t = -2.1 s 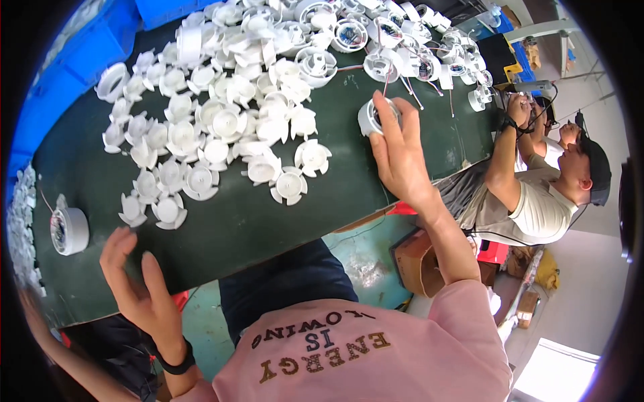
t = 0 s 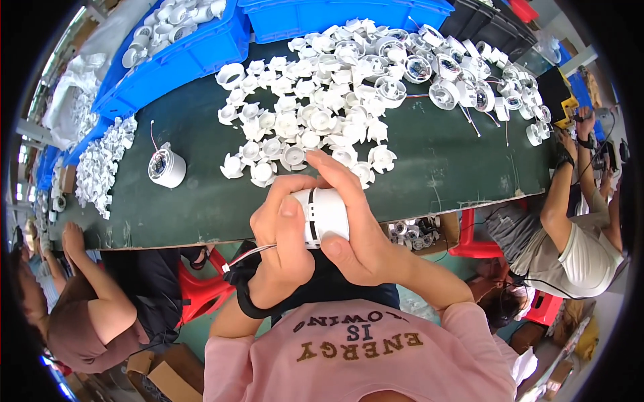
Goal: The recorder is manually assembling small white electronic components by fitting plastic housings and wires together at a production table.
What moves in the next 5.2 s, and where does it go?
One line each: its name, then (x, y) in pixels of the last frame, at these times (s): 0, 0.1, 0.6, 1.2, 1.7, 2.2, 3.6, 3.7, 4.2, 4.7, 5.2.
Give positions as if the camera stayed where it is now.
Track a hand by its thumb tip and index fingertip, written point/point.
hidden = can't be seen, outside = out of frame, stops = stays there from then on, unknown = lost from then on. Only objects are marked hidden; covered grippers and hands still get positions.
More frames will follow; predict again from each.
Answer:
white wired motor module: (300, 218) (297, 215) (310, 177) (352, 128) (360, 136) (372, 92) (353, 219) (352, 222) (351, 224) (344, 222) (173, 190)
white plastic ring housing: (330, 216) (327, 214) (304, 169) (344, 115) (353, 121) (357, 80) hidden hidden hidden hidden hidden
white outer shell with bracket: hidden hidden hidden hidden hidden (205, 25) (313, 208) (313, 211) (319, 218) (314, 211) (171, 187)
left hand: (290, 198)/(313, 184) (289, 199)/(316, 179) (314, 198)/(297, 150) (200, 51)/(196, 39) (225, 42)/(226, 36) (225, 20)/(228, 17) (316, 195)/(319, 169) (315, 196)/(321, 172) (331, 219)/(326, 188) (346, 237)/(310, 181) (162, 183)/(164, 168)
right hand: (321, 249)/(323, 163) (318, 250)/(320, 162) (299, 225)/(305, 162) (327, 147)/(331, 118) (333, 152)/(346, 103) (357, 109)/(364, 60) (343, 256)/(356, 182) (343, 258)/(354, 187) (346, 256)/(360, 181) (348, 249)/(360, 187) (454, 118)/(444, 90)

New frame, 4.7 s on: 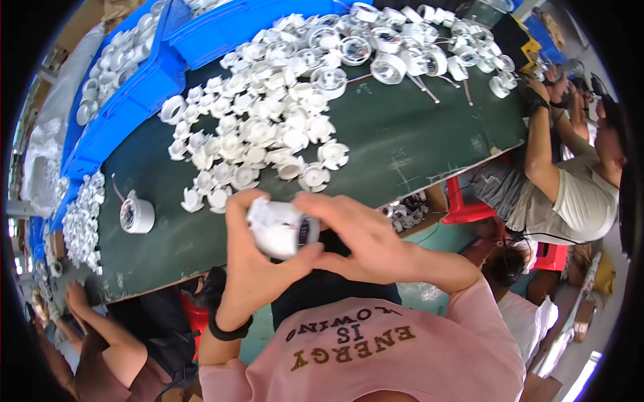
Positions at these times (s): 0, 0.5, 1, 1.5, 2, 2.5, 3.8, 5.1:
white wired motor module: (305, 233) (151, 234) (140, 233) stops
white outer shell with bracket: (276, 227) (148, 231) stops
white wired motor module: (388, 68) (390, 80) (375, 118) (409, 98) (400, 99) (399, 101) (171, 253) (275, 245)
white plastic fan impeller: hidden hidden (337, 153) (396, 109) (394, 107) (393, 110) (192, 245) hidden
white plastic fan impeller: hidden hidden hidden hidden (296, 126) (307, 140) hidden hidden
white plastic ring housing: (173, 109) (173, 109) (173, 109) (173, 109) (173, 109) (173, 109) (160, 144) (300, 242)
left hand: (311, 247)/(263, 200) (138, 231)/(138, 215) (244, 210)/(237, 176) (286, 165)/(295, 148) (300, 147)/(284, 134) (292, 148)/(299, 136) (143, 240)/(176, 222) (262, 231)/(281, 212)
right hand: (316, 258)/(306, 197) (407, 93)/(389, 67) (371, 129)/(370, 101) (411, 102)/(402, 81) (404, 103)/(397, 81) (402, 105)/(396, 83) (170, 134)/(182, 136) (295, 256)/(293, 201)

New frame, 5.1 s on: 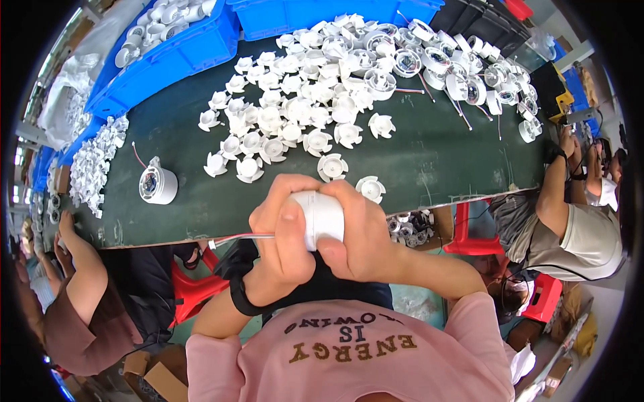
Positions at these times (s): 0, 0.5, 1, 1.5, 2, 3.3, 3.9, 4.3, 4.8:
white wired motor module: (300, 219) (290, 143) (359, 101) (398, 120) (344, 106) (353, 210) (251, 181) (156, 184) hidden
white plastic ring housing: (327, 220) (278, 155) (335, 98) (363, 89) (321, 101) hidden hidden hidden hidden
white outer shell with bracket: hidden hidden hidden hidden (183, 36) (332, 194) (244, 167) (156, 182) hidden
white wired motor module: hidden hidden hidden hidden hidden (466, 82) (466, 82) (461, 88) (484, 98)
left hand: (293, 200)/(313, 189) (257, 131)/(296, 134) (194, 13)/(195, 17) (194, 9)/(183, 8) (193, 27)/(195, 27) (330, 191)/(324, 157) (252, 182)/(241, 149) (152, 177)/(156, 173) (148, 266)/(68, 75)
right hand: (316, 234)/(328, 179) (313, 151)/(311, 118) (355, 107)/(332, 87) (413, 105)/(343, 96) (351, 116)/(320, 92) (338, 249)/(359, 181) (401, 144)/(411, 105) (453, 99)/(461, 73) (469, 104)/(483, 86)

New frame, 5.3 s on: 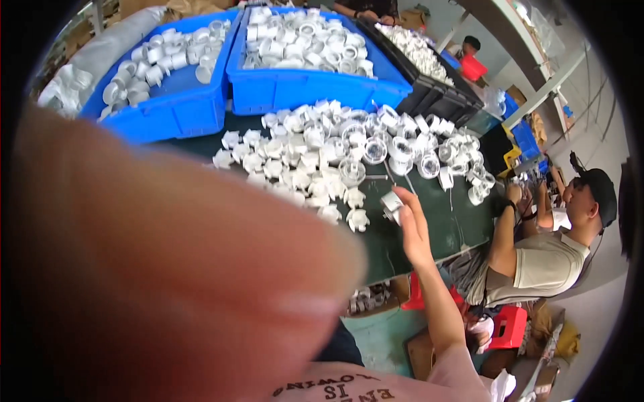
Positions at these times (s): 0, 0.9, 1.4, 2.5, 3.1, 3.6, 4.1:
white wired motor module: (392, 202) (353, 216) (304, 265) (228, 269) (227, 266) (225, 263) (254, 288)
white plastic fan impeller: (390, 214) hidden hidden (252, 284) (249, 285) (244, 289) (283, 306)
bunch of white ring housings: hidden hidden hidden hidden (309, 82) (304, 85) (298, 146)
left hand: (165, 321)/(96, 125) (173, 301)/(111, 221) (318, 272)/(298, 227) (234, 278)/(250, 268) (232, 275)/(249, 264) (224, 269)/(239, 256) (261, 283)/(277, 268)
right hand: (405, 209)/(401, 193) (362, 227)/(364, 200) (321, 260)/(309, 243) (305, 84)/(292, 77) (301, 74)/(292, 71) (295, 77)/(280, 71) (291, 146)/(290, 123)

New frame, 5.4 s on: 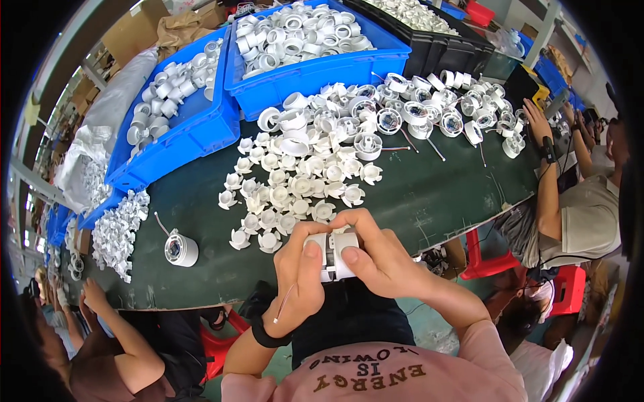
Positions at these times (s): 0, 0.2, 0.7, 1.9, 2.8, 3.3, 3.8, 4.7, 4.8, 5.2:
white wired motor module: (317, 256) (324, 265) (319, 184) (347, 205) (357, 266) (346, 274) (213, 257) (188, 253) (187, 253) (178, 251)
white plastic ring housing: (345, 254) (348, 263) (318, 178) (336, 203) hidden hidden hidden hidden hidden hidden
white outer shell with bracket: hidden hidden hidden (206, 90) (333, 269) (325, 275) (211, 254) (191, 253) (191, 253) (184, 252)
white wired motor module: (389, 120) (389, 120) (389, 120) (389, 120) (389, 120) (389, 120) (391, 120) (400, 177) (401, 178) (404, 172)
left hand: (316, 243)/(327, 231) (321, 253)/(329, 239) (334, 209)/(311, 174) (211, 105)/(207, 82) (319, 270)/(324, 234) (323, 285)/(322, 243) (208, 249)/(209, 235) (247, 264)/(234, 246) (253, 261)/(241, 243) (258, 259)/(254, 246)
right hand: (344, 250)/(338, 225) (348, 258)/(337, 221) (321, 219)/(333, 159) (331, 231)/(339, 182) (349, 303)/(348, 238) (338, 304)/(344, 246) (396, 136)/(387, 108) (388, 192)/(389, 167) (390, 192)/(391, 168) (403, 183)/(404, 155)

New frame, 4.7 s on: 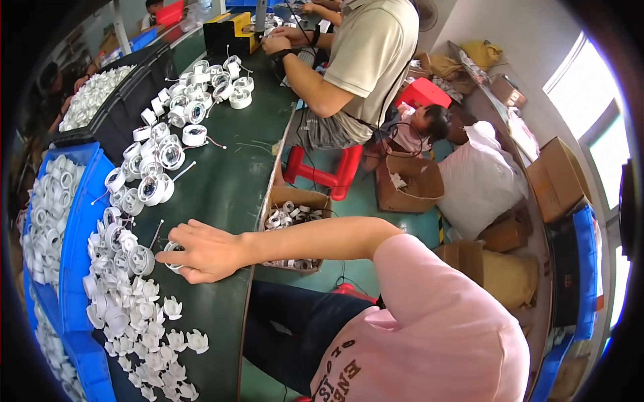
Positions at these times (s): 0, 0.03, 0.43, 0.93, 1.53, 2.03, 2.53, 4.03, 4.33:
white wired motor module: (175, 255) (175, 255) (168, 253) (176, 254) (168, 279) outside outside (183, 383) (154, 333)
white plastic fan impeller: hidden hidden (179, 266) (186, 263) (175, 284) (202, 396) (198, 400) hidden hidden
white plastic ring housing: hidden hidden hidden (118, 322) (118, 322) (117, 318) (157, 375) (183, 370) (143, 323)
left hand: outside outside (204, 401)/(191, 400) (213, 398)/(199, 397) (230, 390)/(198, 388) (202, 394)/(174, 388) outside/(181, 391) (171, 381)/(165, 369) (153, 364)/(126, 338)
right hand: (185, 271)/(163, 258) (186, 271)/(164, 257) (179, 258)/(159, 238) (187, 250)/(165, 238) (185, 278)/(151, 266) (119, 318)/(113, 296) (173, 381)/(168, 363) (215, 371)/(165, 346) (151, 329)/(135, 306)

